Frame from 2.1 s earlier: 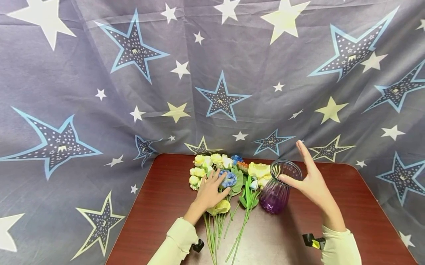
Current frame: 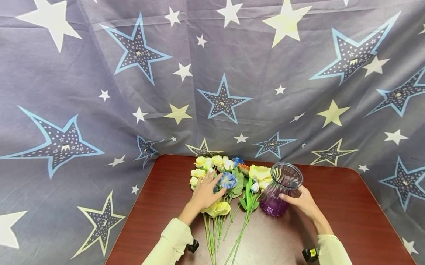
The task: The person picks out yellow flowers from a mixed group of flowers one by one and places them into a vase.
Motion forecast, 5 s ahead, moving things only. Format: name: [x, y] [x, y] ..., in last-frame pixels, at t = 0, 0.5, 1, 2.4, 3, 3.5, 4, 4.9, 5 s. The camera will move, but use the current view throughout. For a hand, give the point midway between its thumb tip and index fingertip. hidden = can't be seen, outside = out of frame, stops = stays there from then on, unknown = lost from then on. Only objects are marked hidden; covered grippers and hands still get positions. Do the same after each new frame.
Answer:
left hand: [219, 179] [216, 178] [219, 175] [245, 182] [249, 188] [247, 195] [246, 201] stops

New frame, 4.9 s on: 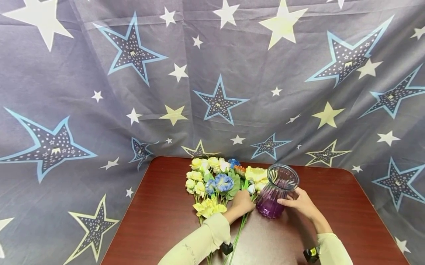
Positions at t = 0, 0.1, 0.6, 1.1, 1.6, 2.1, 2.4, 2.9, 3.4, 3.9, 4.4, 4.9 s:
yellow artificial flower: [256, 175] [256, 175] [256, 175] [256, 175] [255, 175] [255, 174] [255, 173] [254, 170] [254, 161] [252, 148] [253, 136] [258, 124]

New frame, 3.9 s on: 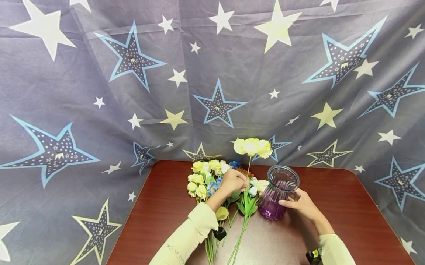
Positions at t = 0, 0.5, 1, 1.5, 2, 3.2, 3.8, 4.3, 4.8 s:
yellow artificial flower: [252, 150] [253, 138] [257, 126] [263, 113] [276, 105] [291, 117] [293, 125] [294, 127] [299, 130]
left hand: [240, 183] [242, 173] [245, 163] [252, 153] [263, 149] [276, 158] [278, 163] [278, 165] [279, 169]

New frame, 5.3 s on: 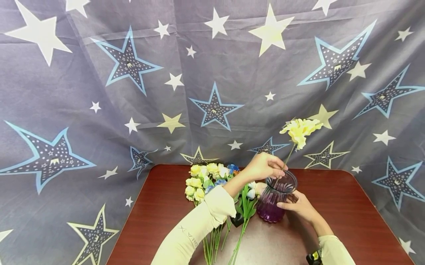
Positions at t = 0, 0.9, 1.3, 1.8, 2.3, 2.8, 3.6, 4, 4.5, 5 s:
yellow artificial flower: [299, 132] [305, 142] [309, 144] [320, 152] [320, 153] [321, 156] [325, 165] [321, 169] [318, 170] [316, 171]
left hand: [279, 172] [282, 176] [282, 176] [283, 178] [281, 179] [281, 179] [280, 184] [278, 186] stops

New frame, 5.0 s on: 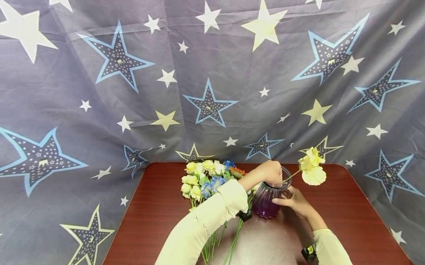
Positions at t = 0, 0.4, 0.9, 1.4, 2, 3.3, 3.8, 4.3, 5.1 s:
yellow artificial flower: [311, 166] [296, 175] stops
left hand: [271, 184] [272, 182] [271, 175] [258, 166] [239, 160] [204, 194] [202, 213] [203, 217] [202, 220]

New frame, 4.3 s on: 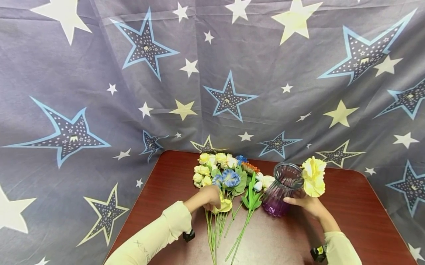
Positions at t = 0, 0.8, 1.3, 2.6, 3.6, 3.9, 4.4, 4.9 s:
yellow artificial flower: [222, 206] [222, 206] [223, 203] [225, 197] [226, 196] [226, 196] [225, 192] [225, 186]

